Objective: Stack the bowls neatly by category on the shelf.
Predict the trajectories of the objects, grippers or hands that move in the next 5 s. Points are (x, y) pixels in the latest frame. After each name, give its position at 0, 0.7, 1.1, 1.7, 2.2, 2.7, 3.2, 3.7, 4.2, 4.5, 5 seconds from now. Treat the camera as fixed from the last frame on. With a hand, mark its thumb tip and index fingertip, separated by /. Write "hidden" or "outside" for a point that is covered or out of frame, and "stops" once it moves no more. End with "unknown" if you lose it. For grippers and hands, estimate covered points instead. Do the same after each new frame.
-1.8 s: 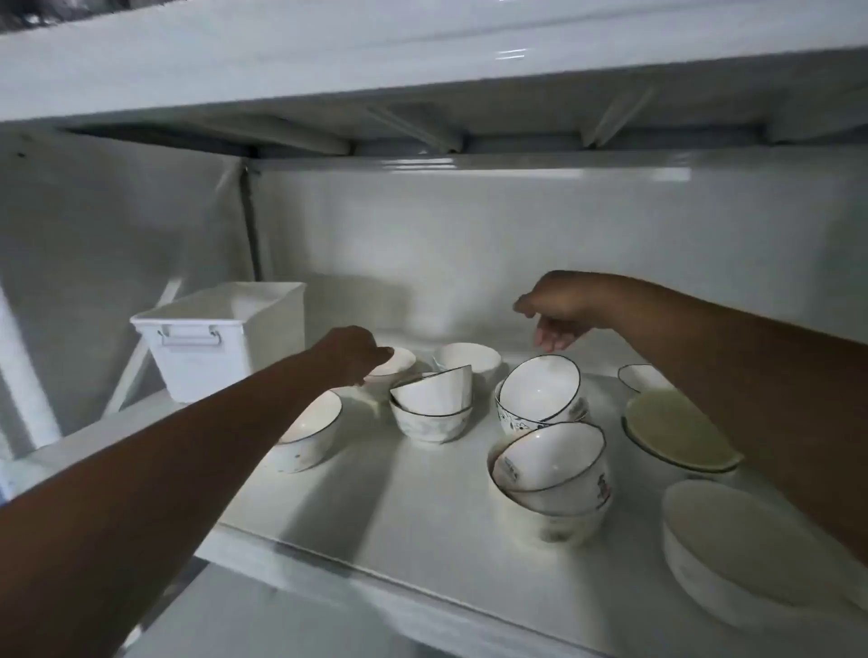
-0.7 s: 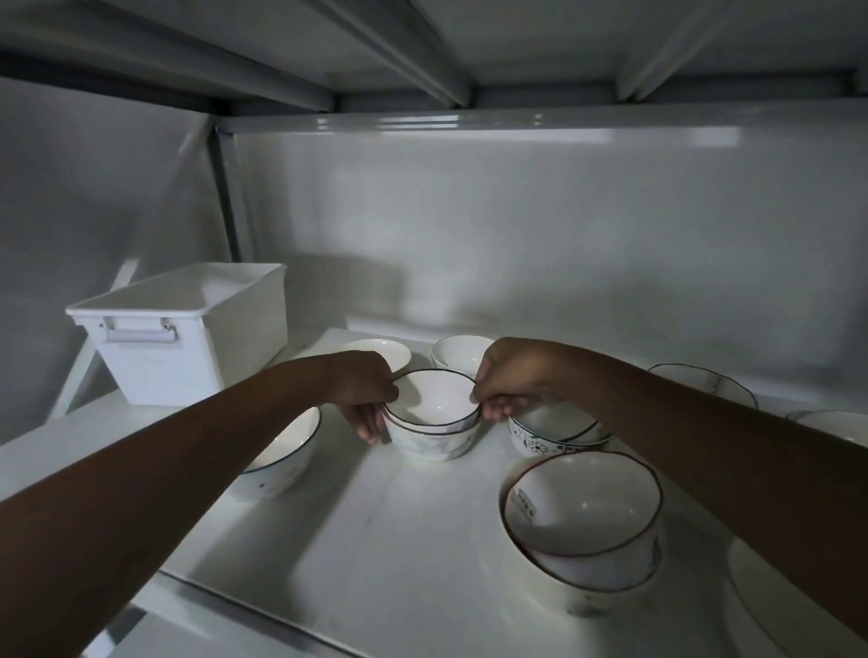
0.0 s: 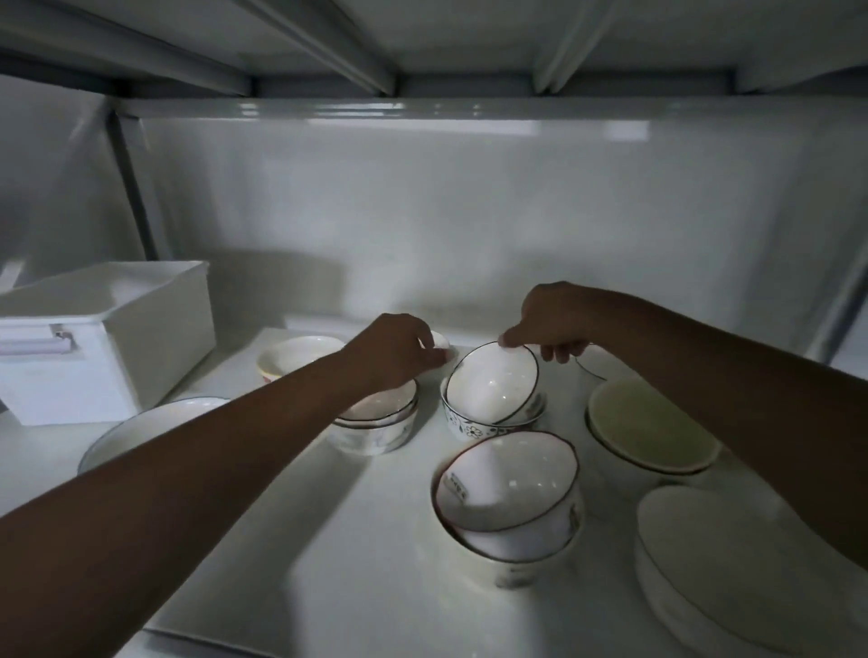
white bowl with red rim: (507, 493) (507, 493) (507, 493) (503, 490) (499, 493) (501, 510) stops
left hand: (450, 354)/(427, 354) (451, 376)/(458, 366) (454, 377)/(459, 369) (493, 469)/(474, 425) (464, 468)/(469, 446) (506, 403)/(484, 401) (625, 396)/(595, 390) (600, 415)/(606, 393) (698, 359)/(647, 374) (735, 404)/(715, 405) (700, 396)/(705, 403)
right hand: (502, 342)/(537, 344) (541, 378)/(543, 387) (535, 389)/(543, 384) (540, 450)/(553, 455) (548, 476)/(539, 442) (602, 393)/(619, 391) (686, 409)/(711, 429) (696, 418)/(664, 401) (803, 364)/(819, 390) (798, 398)/(800, 410) (805, 420)/(809, 415)

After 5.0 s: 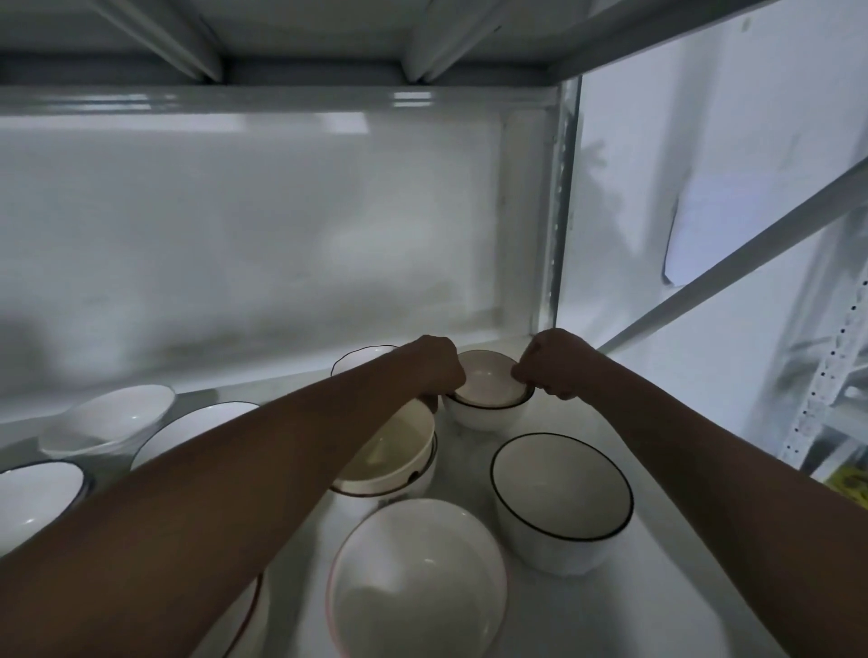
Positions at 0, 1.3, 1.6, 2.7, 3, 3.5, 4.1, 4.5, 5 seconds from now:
left hand: (441, 382)/(442, 390) (303, 322)/(310, 322) outside outside outside outside outside outside outside
right hand: (523, 379)/(526, 373) (432, 323)/(444, 329) (240, 335)/(257, 341) outside outside outside outside outside outside

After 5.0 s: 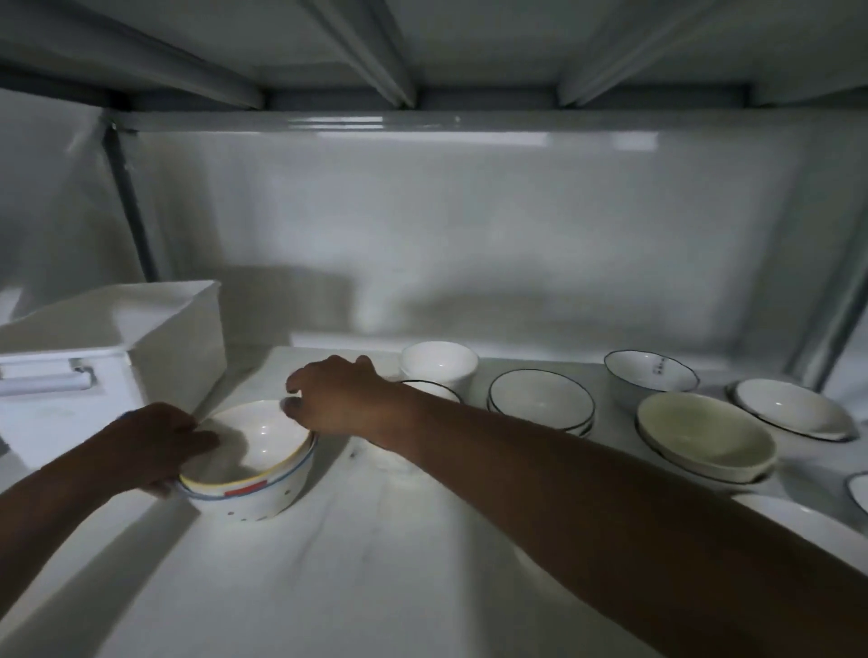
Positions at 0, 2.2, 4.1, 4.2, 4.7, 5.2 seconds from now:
dotted bowl with blue rim: (251, 494) hidden (346, 525) stops
white bowl with yellow rim: (245, 445) hidden (308, 439) stops
scalloped bowl with lettering: (650, 376) (451, 353) (448, 364) stops
white bowl with pink rim: (792, 567) (792, 567) (792, 567) (792, 567) (787, 570) (773, 568)
left hand: (206, 444)/(189, 462) (416, 322)/(422, 380) (528, 489)/(516, 523) (530, 502)/(530, 532) (519, 502)/(526, 528) (503, 494)/(518, 499)
right hand: (292, 399)/(297, 403) (493, 339)/(497, 339) outside outside outside outside/(867, 651)

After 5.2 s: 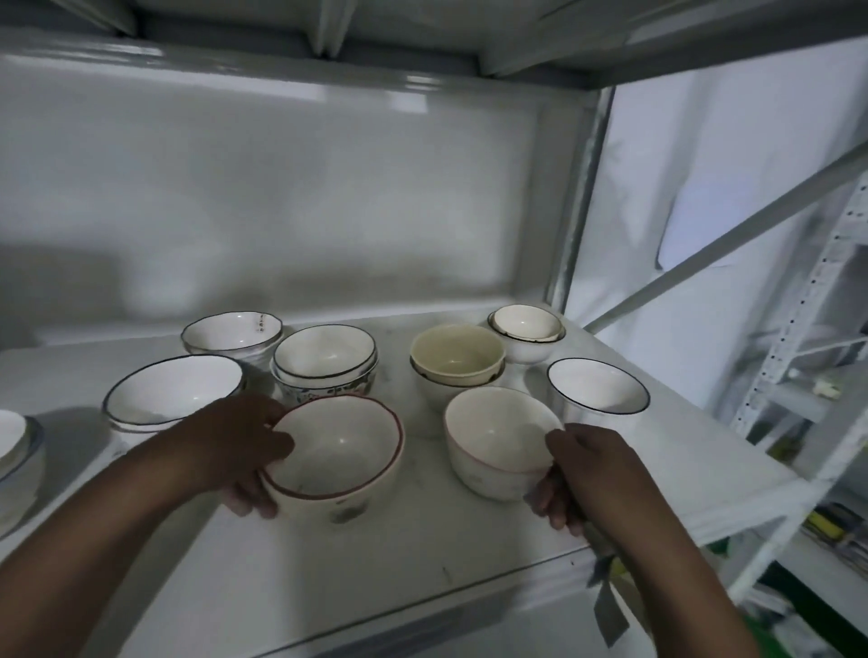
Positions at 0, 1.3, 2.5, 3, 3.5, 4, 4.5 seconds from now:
white ribbed bowl with dark rim: (174, 391) (174, 391) (174, 391) (174, 391) (174, 391) (182, 388) (148, 396)
marbled bowl with brown rim: (140, 436) (140, 436) (140, 436) (140, 436) (140, 436) (197, 422) (164, 431)
dotted bowl with blue rim: (19, 488) (19, 488) (19, 488) (19, 488) (19, 488) outside outside
white bowl with yellow rim: (9, 440) (9, 440) (9, 440) (9, 440) (9, 440) outside outside
white bowl with pink rim: (503, 441) (504, 452) (521, 484) (504, 461) stops
deep white bowl with black rim: (597, 392) (602, 388) (517, 425) (514, 405) stops
left hand: (284, 445)/(299, 445) (455, 449)/(467, 429) (509, 485)/(474, 378) (502, 504)/(454, 403) outside outside outside
right hand: (551, 441)/(542, 475) (639, 401)/(631, 421) (563, 422)/(523, 395) unknown

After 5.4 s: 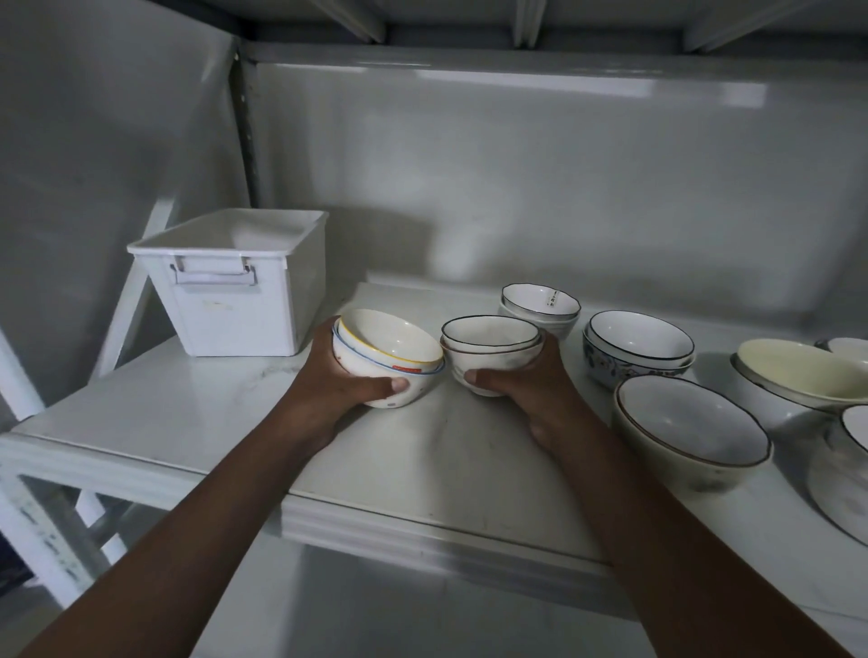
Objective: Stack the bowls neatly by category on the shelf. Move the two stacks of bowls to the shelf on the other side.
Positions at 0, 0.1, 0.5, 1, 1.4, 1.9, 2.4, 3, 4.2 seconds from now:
white ribbed bowl with dark rim: (491, 334) (491, 331) (488, 330) (543, 260) (733, 226) outside outside hidden hidden
marbled bowl with brown rim: (491, 365) (491, 363) (488, 360) (538, 295) (716, 267) outside outside hidden hidden
dotted bowl with blue rim: (385, 379) (385, 377) (381, 372) (407, 308) (544, 261) outside outside outside hidden
white bowl with yellow rim: (389, 339) (389, 339) (385, 334) (408, 268) (549, 218) outside outside outside hidden
left hand: (402, 392)/(377, 334) (401, 389)/(376, 332) (399, 384)/(379, 333) (423, 315)/(407, 273) (576, 262)/(522, 221) outside/(811, 224) outside unknown
right hand: (466, 385)/(493, 339) (465, 381)/(498, 334) (459, 376)/(495, 335) (501, 302)/(550, 267) (669, 268)/(757, 240) outside outside unknown

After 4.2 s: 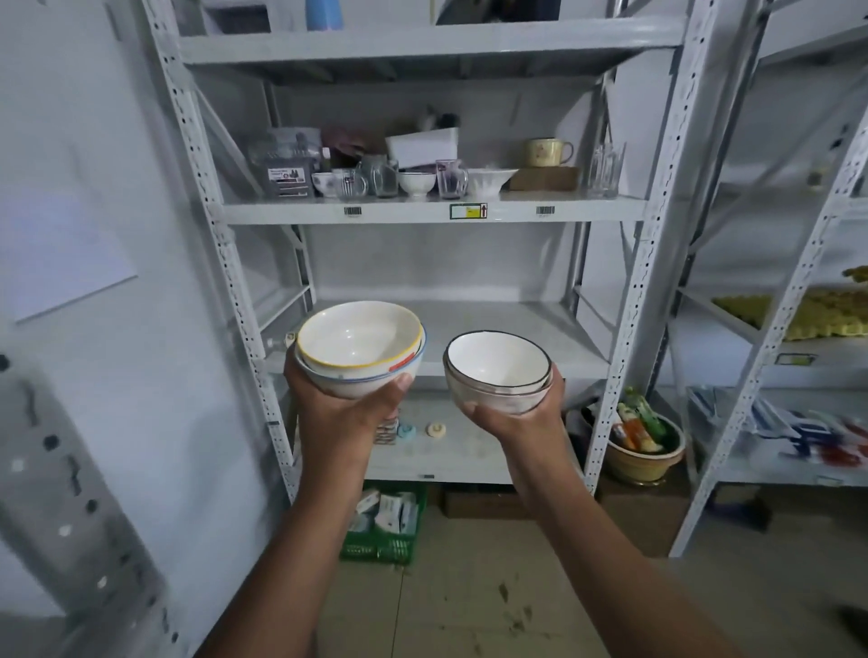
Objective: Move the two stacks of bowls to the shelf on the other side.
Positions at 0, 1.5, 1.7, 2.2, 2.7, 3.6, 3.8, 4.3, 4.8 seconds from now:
white ribbed bowl with dark rim: (498, 361) (436, 286) (424, 287) (409, 300) (412, 311) stops
marbled bowl with brown rim: (498, 399) (438, 300) (425, 299) (409, 308) (413, 319) (413, 325) stops
dotted bowl with blue rim: (359, 380) (369, 298) (372, 295) (368, 309) (375, 318) stops
white bowl with yellow rim: (359, 338) (365, 281) (369, 279) (367, 295) (373, 306) (374, 311) stops
left hand: (408, 380)/(323, 328) (389, 289)/(348, 286) (388, 291)/(351, 277) (383, 308)/(355, 293) (389, 312)/(363, 310) (387, 322)/(365, 308) (388, 322)/(370, 307) (381, 326)/(362, 313) (360, 333)/(360, 325)
right hand: (463, 409)/(526, 351) (423, 307)/(449, 280) (411, 305)/(436, 281) (395, 312)/(420, 296) (400, 324)/(419, 308) (403, 329)/(415, 315) (401, 326)/(413, 317) (399, 324)/(411, 319) (417, 336)/(419, 322)

